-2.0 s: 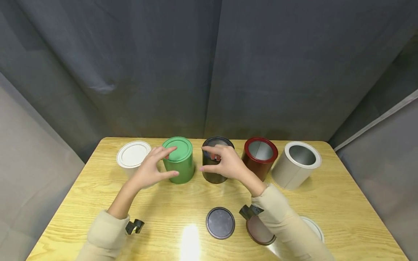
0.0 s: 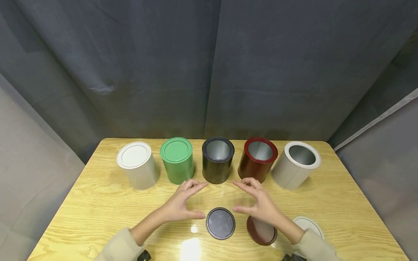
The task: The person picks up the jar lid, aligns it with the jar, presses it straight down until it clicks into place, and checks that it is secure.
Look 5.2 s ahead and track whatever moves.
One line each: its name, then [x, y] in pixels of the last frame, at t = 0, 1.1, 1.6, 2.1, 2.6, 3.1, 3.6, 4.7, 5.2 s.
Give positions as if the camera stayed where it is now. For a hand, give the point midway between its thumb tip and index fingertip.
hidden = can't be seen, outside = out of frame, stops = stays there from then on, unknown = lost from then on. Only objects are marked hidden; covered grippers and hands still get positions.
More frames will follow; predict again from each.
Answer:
black round lid: [220, 223] [220, 223] [220, 223] [220, 223] [220, 223] [221, 222] [222, 219] [224, 209] [224, 202]
left hand: [213, 197] [217, 209] [219, 213] [218, 216] [219, 217] [219, 215] [220, 212] [219, 203] [219, 197]
right hand: [238, 194] [234, 215] [232, 218] [231, 220] [231, 219] [232, 219] [233, 216] [237, 206] [238, 200]

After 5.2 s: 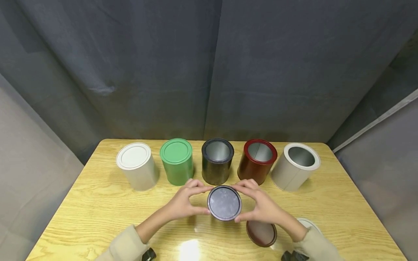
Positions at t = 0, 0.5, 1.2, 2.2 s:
black round lid: [224, 203] [225, 197] [224, 185] [223, 167]
left hand: [218, 198] [219, 193] [219, 183] [219, 166]
right hand: [237, 201] [237, 195] [238, 185] [237, 167]

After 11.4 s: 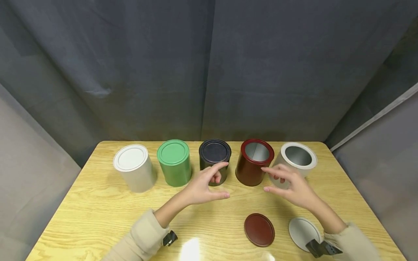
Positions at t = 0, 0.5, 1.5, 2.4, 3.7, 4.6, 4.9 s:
left hand: [235, 178] [240, 187] [250, 208] [254, 217] [257, 222] [256, 218] [257, 216]
right hand: [267, 179] [273, 190] [271, 210] [270, 223] [268, 225] [269, 223] [270, 222]

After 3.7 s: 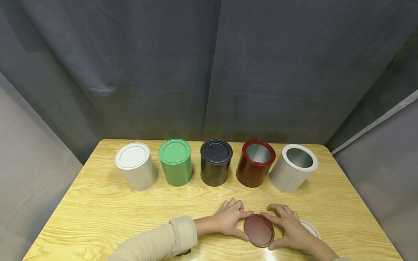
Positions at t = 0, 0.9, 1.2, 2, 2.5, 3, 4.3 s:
dark red round lid: [259, 230] [259, 227] [261, 225] [263, 219] [265, 213] [266, 203] [269, 170]
left hand: [257, 224] [256, 219] [257, 217] [259, 212] [260, 206] [260, 197] [260, 166]
right hand: [268, 226] [269, 225] [270, 223] [275, 219] [277, 213] [278, 203] [281, 172]

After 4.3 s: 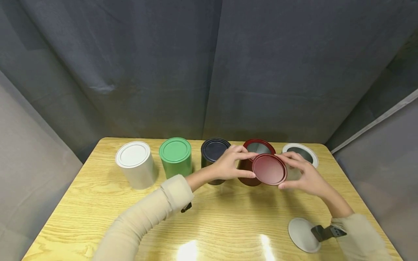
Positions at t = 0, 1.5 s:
dark red round lid: [269, 169] [265, 147]
left hand: [261, 165] [259, 145]
right hand: [281, 170] [276, 148]

